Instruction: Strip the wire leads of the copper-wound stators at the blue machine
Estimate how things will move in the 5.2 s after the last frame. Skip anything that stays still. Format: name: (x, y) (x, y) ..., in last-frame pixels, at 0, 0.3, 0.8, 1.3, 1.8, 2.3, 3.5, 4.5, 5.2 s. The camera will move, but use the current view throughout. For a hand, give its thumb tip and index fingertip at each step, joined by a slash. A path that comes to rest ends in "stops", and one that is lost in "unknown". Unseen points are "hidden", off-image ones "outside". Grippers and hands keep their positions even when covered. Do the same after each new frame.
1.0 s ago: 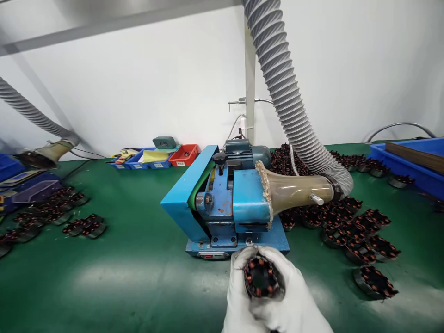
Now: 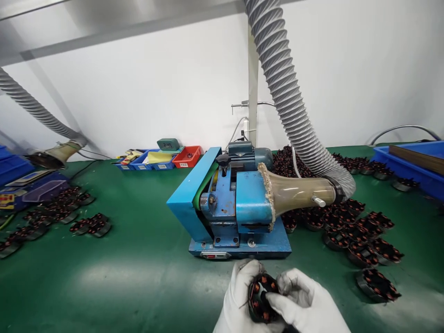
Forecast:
copper-wound black stator: (264, 298) (256, 296) (271, 300) hidden (264, 287) (253, 248) hidden (254, 263) (251, 287)
left hand: (273, 318)/(255, 270) (270, 287)/(253, 263) unknown

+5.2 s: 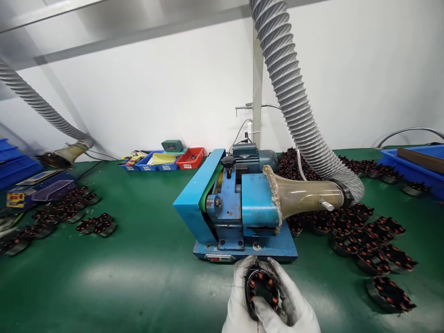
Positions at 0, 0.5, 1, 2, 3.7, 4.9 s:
copper-wound black stator: (263, 291) (165, 284) (116, 231) stops
copper-wound black stator: (296, 228) (296, 228) (324, 281) (265, 245) (287, 312) (270, 280)
left hand: (263, 291)/(252, 261) (171, 288)/(155, 275) (283, 315)/(278, 284) (265, 245)/(256, 236) outside/(288, 281) (280, 277)/(269, 258)
right hand: (258, 292)/(262, 262) (308, 252)/(306, 235) (317, 290)/(320, 294) (252, 240)/(257, 235) (295, 269)/(291, 260) (262, 288)/(264, 260)

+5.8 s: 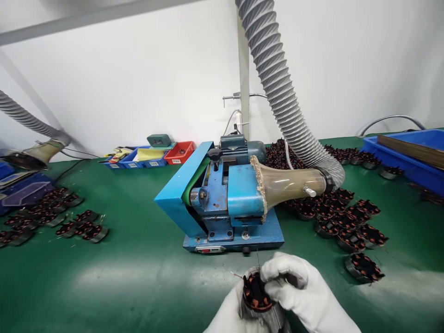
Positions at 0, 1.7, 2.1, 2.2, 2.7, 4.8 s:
copper-wound black stator: (258, 293) hidden (259, 271) (253, 257) (246, 236) (105, 234)
copper-wound black stator: (307, 210) (307, 210) (307, 210) (307, 210) (307, 210) (308, 231)
right hand: (265, 295)/(265, 285) (291, 254)/(287, 255) (255, 277)/(259, 240) (246, 258)/(251, 233) (243, 230)/(245, 224) (299, 235)/(302, 238)

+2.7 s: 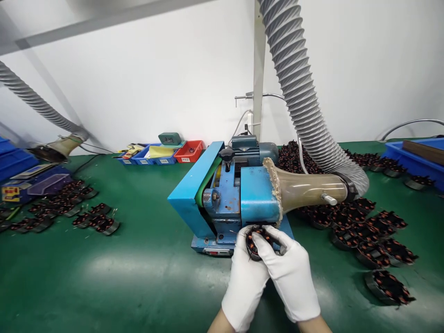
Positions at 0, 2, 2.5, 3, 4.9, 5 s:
copper-wound black stator: (260, 242) (116, 230) stops
copper-wound black stator: (321, 218) (324, 241) (295, 302) (280, 295) (276, 303) (269, 273)
right hand: (255, 235)/(256, 228) (313, 244)/(316, 247) (311, 303)/(300, 271) (311, 259)/(303, 251) (313, 242)/(305, 234) (266, 277)/(269, 246)

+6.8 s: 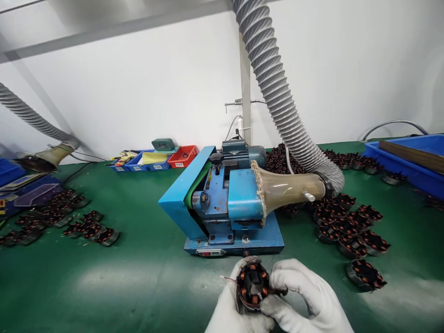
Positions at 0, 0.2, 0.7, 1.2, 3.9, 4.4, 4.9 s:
copper-wound black stator: (253, 285) (251, 282) (254, 288) (257, 294) (97, 244) hidden hidden
copper-wound black stator: (366, 276) (366, 276) (366, 276) (366, 276) (366, 276) (366, 276) (333, 315)
left hand: (249, 255)/(256, 261) (249, 255)/(262, 269) unknown
right hand: (266, 299)/(267, 289) (275, 296)/(265, 280) (299, 281)/(281, 257) (288, 256)/(281, 243) unknown

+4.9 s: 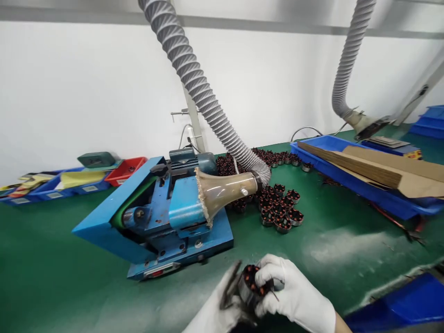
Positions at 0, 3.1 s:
copper-wound black stator: (255, 285) (193, 299)
left hand: (243, 309)/(243, 268) (213, 305)/(194, 274)
right hand: (252, 304)/(256, 292) (223, 227)/(223, 225)

